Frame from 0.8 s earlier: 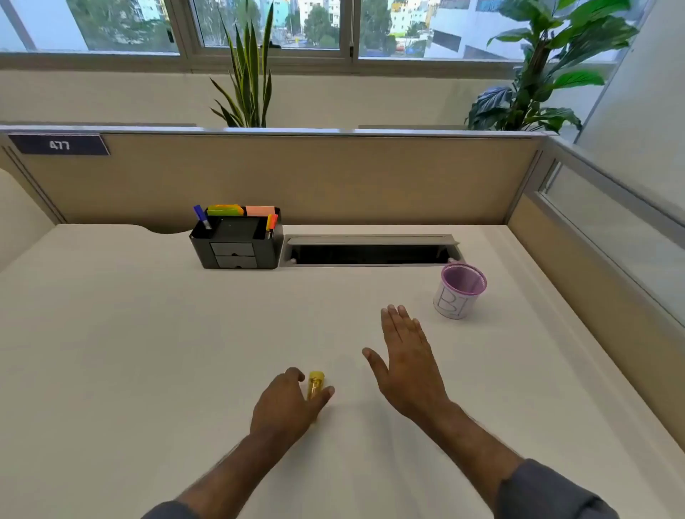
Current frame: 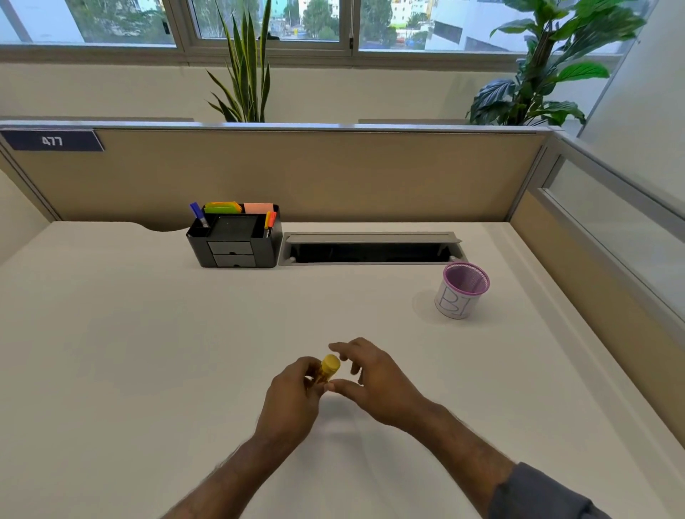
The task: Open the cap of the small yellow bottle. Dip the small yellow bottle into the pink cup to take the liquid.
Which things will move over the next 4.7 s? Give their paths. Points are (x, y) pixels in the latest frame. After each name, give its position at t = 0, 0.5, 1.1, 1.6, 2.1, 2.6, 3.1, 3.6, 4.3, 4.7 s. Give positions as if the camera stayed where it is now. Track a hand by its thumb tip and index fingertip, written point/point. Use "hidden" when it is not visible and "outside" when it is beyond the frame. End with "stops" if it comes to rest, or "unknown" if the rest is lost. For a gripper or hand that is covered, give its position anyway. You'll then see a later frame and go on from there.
small translucent yellow bottle: (320, 377) (322, 381) (327, 380) (317, 380) (316, 383) (342, 360) (397, 321) (480, 276) (488, 272) (484, 271)
yellow bottle cap: (331, 364) (335, 369) (341, 365) (359, 379) (357, 387) stops
left hand: (327, 379)/(325, 371) (327, 379)/(340, 368) (324, 385)/(334, 376) (318, 389)/(321, 375) (319, 391)/(320, 376) (346, 374)/(345, 350) (330, 346)/(308, 317) (323, 366)/(302, 332) stops
right hand: (326, 382)/(327, 345) (329, 374)/(330, 370) (332, 371)/(334, 361) (355, 387)/(355, 371) (355, 393)/(355, 379) (343, 376)/(343, 351) (397, 336)/(403, 311) (482, 282)/(478, 265) (505, 279)/(491, 263) (510, 275)/(490, 262)

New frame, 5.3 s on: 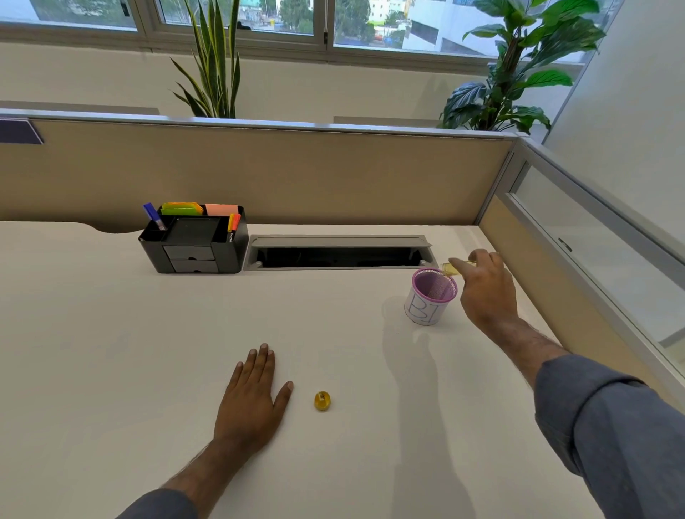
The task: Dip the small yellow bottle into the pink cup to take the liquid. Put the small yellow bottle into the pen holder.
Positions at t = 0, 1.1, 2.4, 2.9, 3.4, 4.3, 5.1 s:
small translucent yellow bottle: (455, 269) (421, 287) (312, 304) (293, 315) (286, 310) (236, 267) (191, 230)
yellow bottle cap: (322, 400) (321, 396) (264, 317) (263, 324) (258, 318) (206, 265) (168, 226)
left hand: (286, 381)/(266, 346) (329, 401)/(322, 388) (253, 297)/(274, 301) (263, 313)/(273, 305) (260, 319)/(263, 291) (210, 272)/(213, 251) (168, 231)/(172, 218)
right hand: (476, 280)/(459, 262) (422, 302)/(423, 282) (328, 303)/(318, 291) (308, 301)/(300, 303) (297, 298)/(292, 301) (248, 271)/(250, 259) (196, 230)/(202, 227)

